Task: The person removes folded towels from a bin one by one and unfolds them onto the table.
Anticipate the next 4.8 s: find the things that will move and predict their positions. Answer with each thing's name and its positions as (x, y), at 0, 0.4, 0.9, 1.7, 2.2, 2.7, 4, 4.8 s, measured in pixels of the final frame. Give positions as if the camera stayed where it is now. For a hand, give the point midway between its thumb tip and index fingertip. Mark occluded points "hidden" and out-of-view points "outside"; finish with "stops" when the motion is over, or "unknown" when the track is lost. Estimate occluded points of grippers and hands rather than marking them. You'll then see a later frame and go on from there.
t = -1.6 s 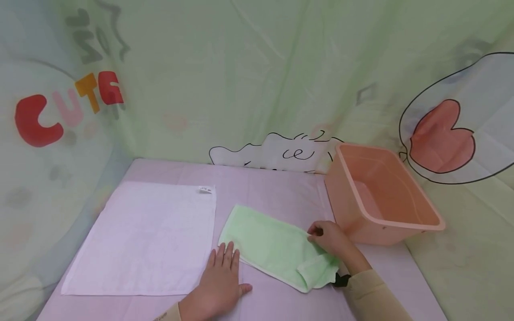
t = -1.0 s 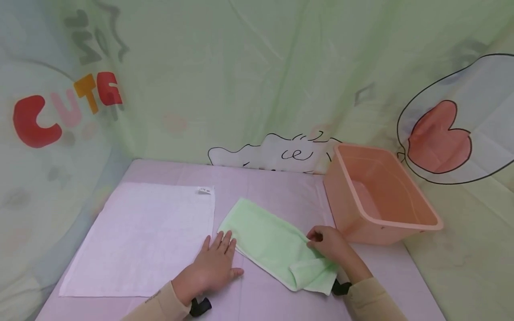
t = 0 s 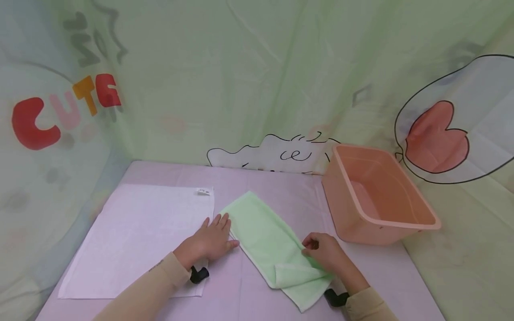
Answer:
light green towel: (273, 248) (270, 247) (262, 248) (248, 248) stops
right hand: (315, 249) (311, 250) (301, 257) (281, 265) (274, 266) (276, 234) (233, 229) (242, 216)

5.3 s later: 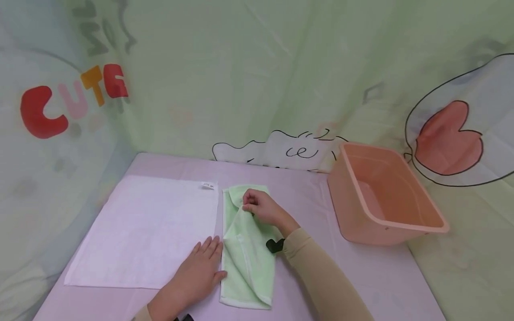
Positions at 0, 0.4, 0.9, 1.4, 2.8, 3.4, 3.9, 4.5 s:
light green towel: (248, 245) (250, 246) (252, 245) (256, 243) (263, 243) stops
left hand: (237, 258) (246, 259) (252, 263) unknown
right hand: (255, 206) (264, 209) (285, 210) (302, 214) (323, 229) (315, 217) (292, 214) (295, 231)

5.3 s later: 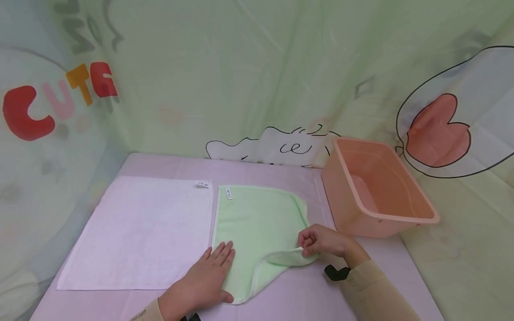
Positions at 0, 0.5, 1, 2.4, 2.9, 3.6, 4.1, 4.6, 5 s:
right hand: (314, 253) (330, 268) (327, 259) (318, 204) (319, 203) (286, 213) (279, 223) unknown

